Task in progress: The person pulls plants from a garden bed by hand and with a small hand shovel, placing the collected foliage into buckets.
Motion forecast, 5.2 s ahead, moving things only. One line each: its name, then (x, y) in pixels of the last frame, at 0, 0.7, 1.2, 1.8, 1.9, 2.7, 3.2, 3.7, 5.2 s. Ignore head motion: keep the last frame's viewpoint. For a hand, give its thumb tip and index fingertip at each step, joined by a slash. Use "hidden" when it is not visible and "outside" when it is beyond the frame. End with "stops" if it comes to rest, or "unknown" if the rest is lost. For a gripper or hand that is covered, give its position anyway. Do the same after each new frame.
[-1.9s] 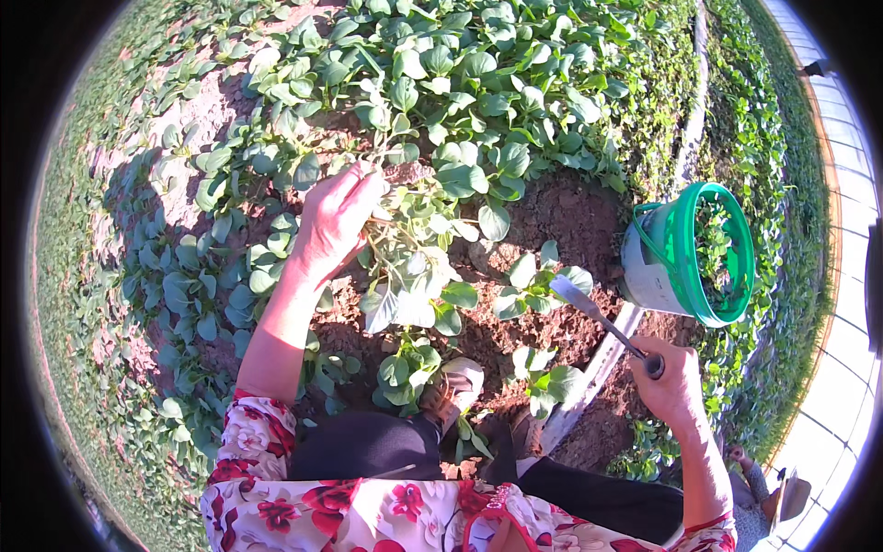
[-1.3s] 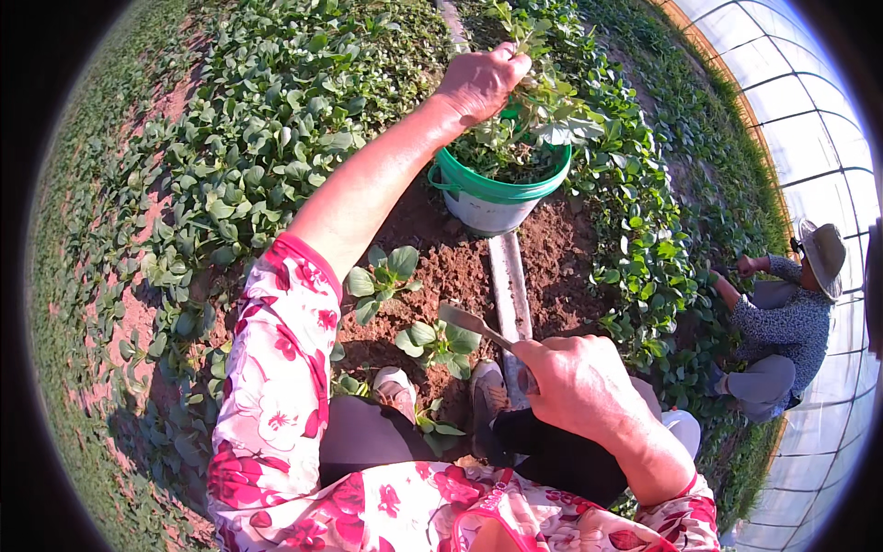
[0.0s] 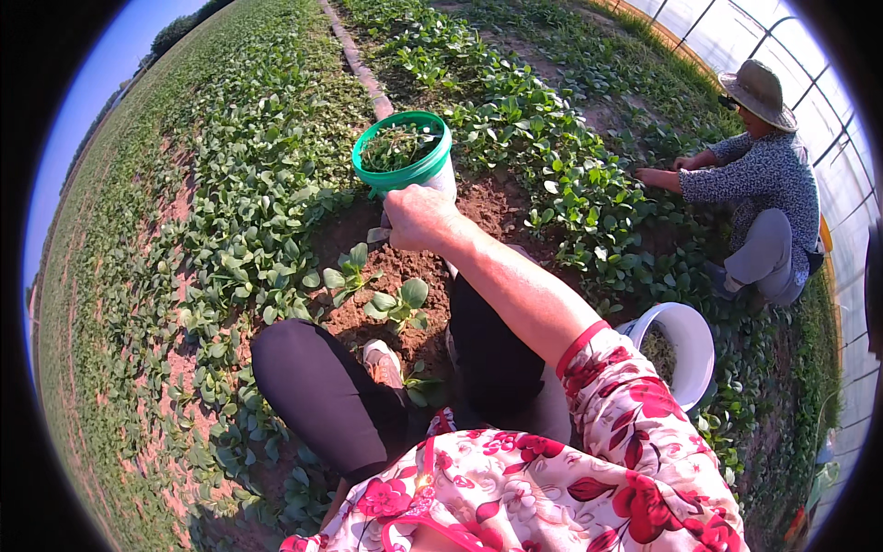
small metal hand shovel: (382, 232) (302, 210) (241, 265) (288, 200) (318, 191) (360, 183) (372, 206) (380, 219) (358, 183)
green-rimmed bucket: (406, 160) (406, 160) (406, 160) (406, 160) (406, 160) (410, 167) (420, 180) (426, 187) (407, 146)
left hand: (322, 456)/(319, 455) (185, 306)/(193, 284) (263, 234)/(290, 223) (310, 197)/(318, 210) (337, 186)/(338, 207) (386, 186)/(379, 195) (394, 213)/(392, 215) (399, 222)/(397, 226) (382, 182)/(378, 186)
right hand: (405, 231)/(402, 226) (347, 231)/(336, 217) (326, 310)/(289, 263) (541, 395)/(540, 381) (530, 400)/(532, 387) (502, 411)/(511, 401) (536, 521)/(552, 497) (512, 339)/(523, 330) (487, 255)/(500, 258)

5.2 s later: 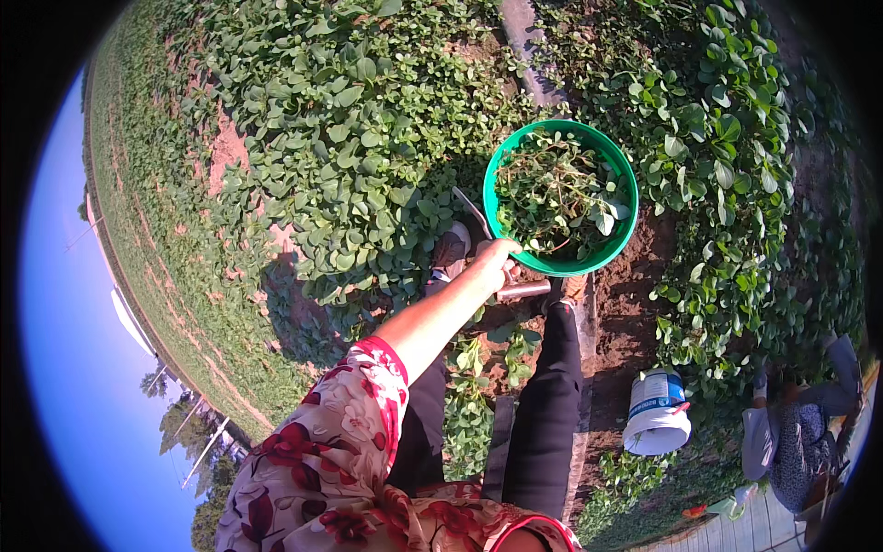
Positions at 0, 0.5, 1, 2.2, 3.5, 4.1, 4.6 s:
small metal hand shovel: (487, 235) hidden hidden (431, 201) (591, 203) (587, 285) (575, 279)
green-rimmed bucket: (560, 197) hidden hidden hidden (525, 91) stops
low wooden stool with straps: hidden (436, 466) (461, 407) (471, 334) (492, 304) stops
left hand: (517, 247)/(512, 244) (474, 49)/(472, 48) (464, 48)/(470, 69) (442, 183)/(453, 191) (607, 190)/(613, 205) (552, 242)/(554, 236) (540, 239)/(544, 236)
right hand: (572, 415)/(586, 395) (513, 443)/(528, 421) (477, 409)/(485, 386) (473, 333)/(462, 319) (586, 242)/(607, 232) (592, 306)/(594, 298) (574, 306)/(580, 287)

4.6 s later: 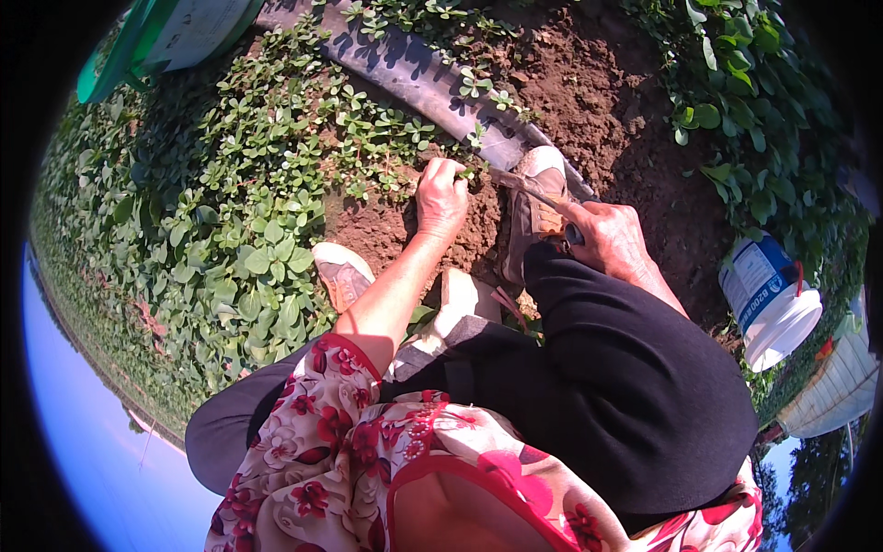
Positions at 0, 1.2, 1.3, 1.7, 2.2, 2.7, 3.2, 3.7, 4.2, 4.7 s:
small metal hand shovel: (544, 197) (490, 193) (475, 197) (444, 193) (444, 183) (458, 173) (455, 144) (450, 126) (456, 150) (437, 162)
handful of small-leaved weeds: hidden hidden hidden hidden hidden hidden (377, 140) (399, 141) (390, 192) (359, 166)
left hand: (457, 180)/(458, 170) (415, 229)/(415, 226) (396, 218)/(397, 210) (386, 191)/(394, 163) (387, 186)/(384, 164) (382, 180)/(376, 168) (376, 158)/(374, 138) (388, 161)/(383, 140) (372, 207)/(376, 194) (343, 194)/(344, 185)
right hand: (575, 240)/(561, 205) (543, 215)/(527, 196) (523, 215)/(507, 198) (478, 203)/(467, 192) (489, 194)/(478, 186) (509, 190)/(487, 173) (506, 174)/(500, 164) (487, 123)/(480, 117) (502, 180)/(486, 162) (473, 171)/(463, 159)

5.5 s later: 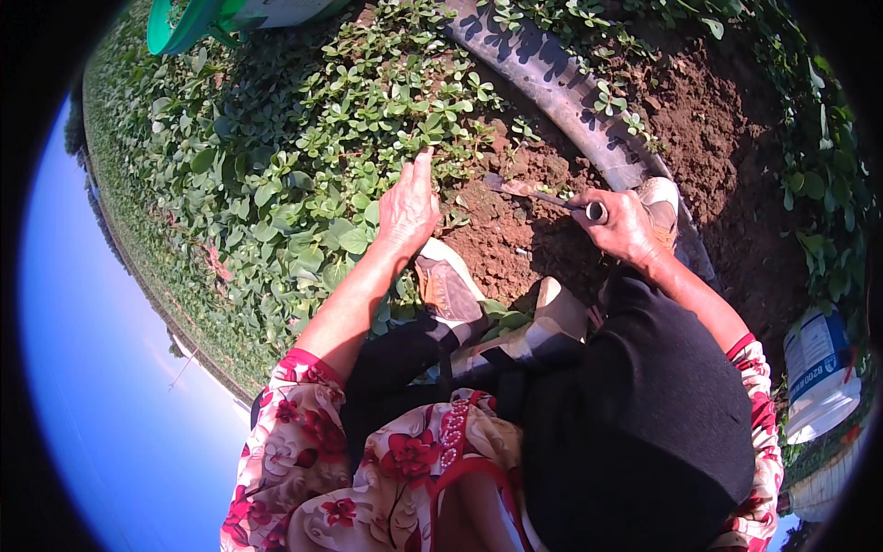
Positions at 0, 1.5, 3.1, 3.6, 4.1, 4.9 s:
small metal hand shovel: (545, 197) (593, 180) (540, 139) (578, 168) (564, 162) (454, 121)
green-rimmed bucket: (237, 14) (237, 14) (237, 14) (237, 14) outside outside
handful of small-leaved weeds: (430, 155) (446, 137) (459, 93) (299, 63) hidden hidden
left hand: (425, 195)/(424, 160) (456, 174)/(448, 146) (468, 118)/(464, 117) (320, 68)/(322, 57) unknown
right hand: (580, 216)/(576, 205) (635, 219)/(621, 194) (577, 179)/(570, 157) (615, 219)/(609, 201) (604, 210)/(591, 175) (485, 137)/(479, 125)

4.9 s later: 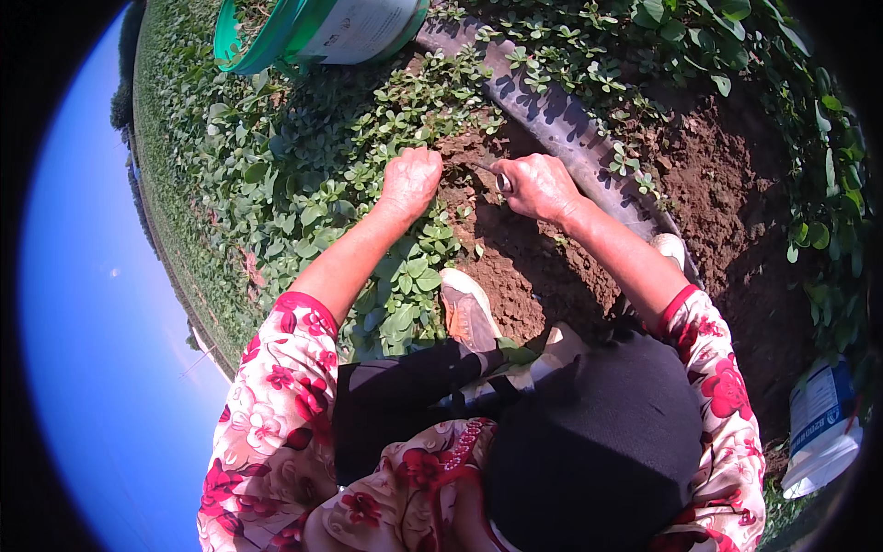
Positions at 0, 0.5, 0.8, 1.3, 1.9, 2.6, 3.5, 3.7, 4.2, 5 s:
small metal hand shovel: (486, 171) (498, 191) (490, 195) (484, 191) (489, 181) (457, 206) (496, 235) (483, 233) (492, 239) (485, 244)
handful of small-leaved weeds: hidden hidden hidden (414, 184) (380, 193) (397, 206) (457, 235) (458, 234) (435, 247) (426, 253)
left hand: (426, 172)/(427, 167) (414, 219)/(411, 215) (419, 214)/(418, 207) (418, 212)/(444, 178) (395, 219)/(393, 210) (407, 210)/(405, 208) (469, 256)/(435, 228) (456, 250)/(443, 215) (433, 245)/(434, 228) (436, 237)/(430, 231)
right hand: (512, 188)/(507, 176) (548, 214)/(528, 193) (540, 221)/(521, 200) (512, 203)/(500, 190) (529, 197)/(514, 182) (483, 217)/(469, 206) (537, 252)/(522, 238) (510, 251)/(502, 237) (540, 248)/(527, 237) (525, 252)/(516, 242)

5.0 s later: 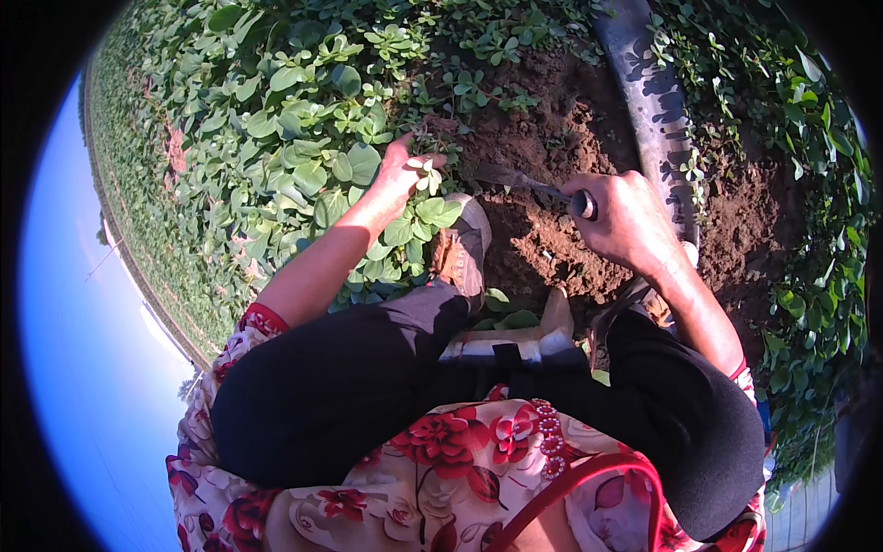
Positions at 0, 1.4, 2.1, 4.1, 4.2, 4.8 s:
small metal hand shovel: (538, 188) (593, 152) (568, 143) (465, 156) (453, 144) (416, 113)
handful of small-leaved weeds: (426, 168) (467, 113) (349, 70) (399, 144) (403, 136) (378, 83)
left hand: (444, 154)/(435, 144) (454, 123)/(454, 75) (367, 69)/(365, 58) (386, 172)/(383, 160) (390, 162)/(392, 140) (372, 105)/(362, 76)
right hand: (588, 216)/(577, 199) (630, 184)/(626, 169) (631, 172)/(617, 148) (481, 184)/(478, 161) (473, 166)/(468, 145) (433, 132)/(429, 116)

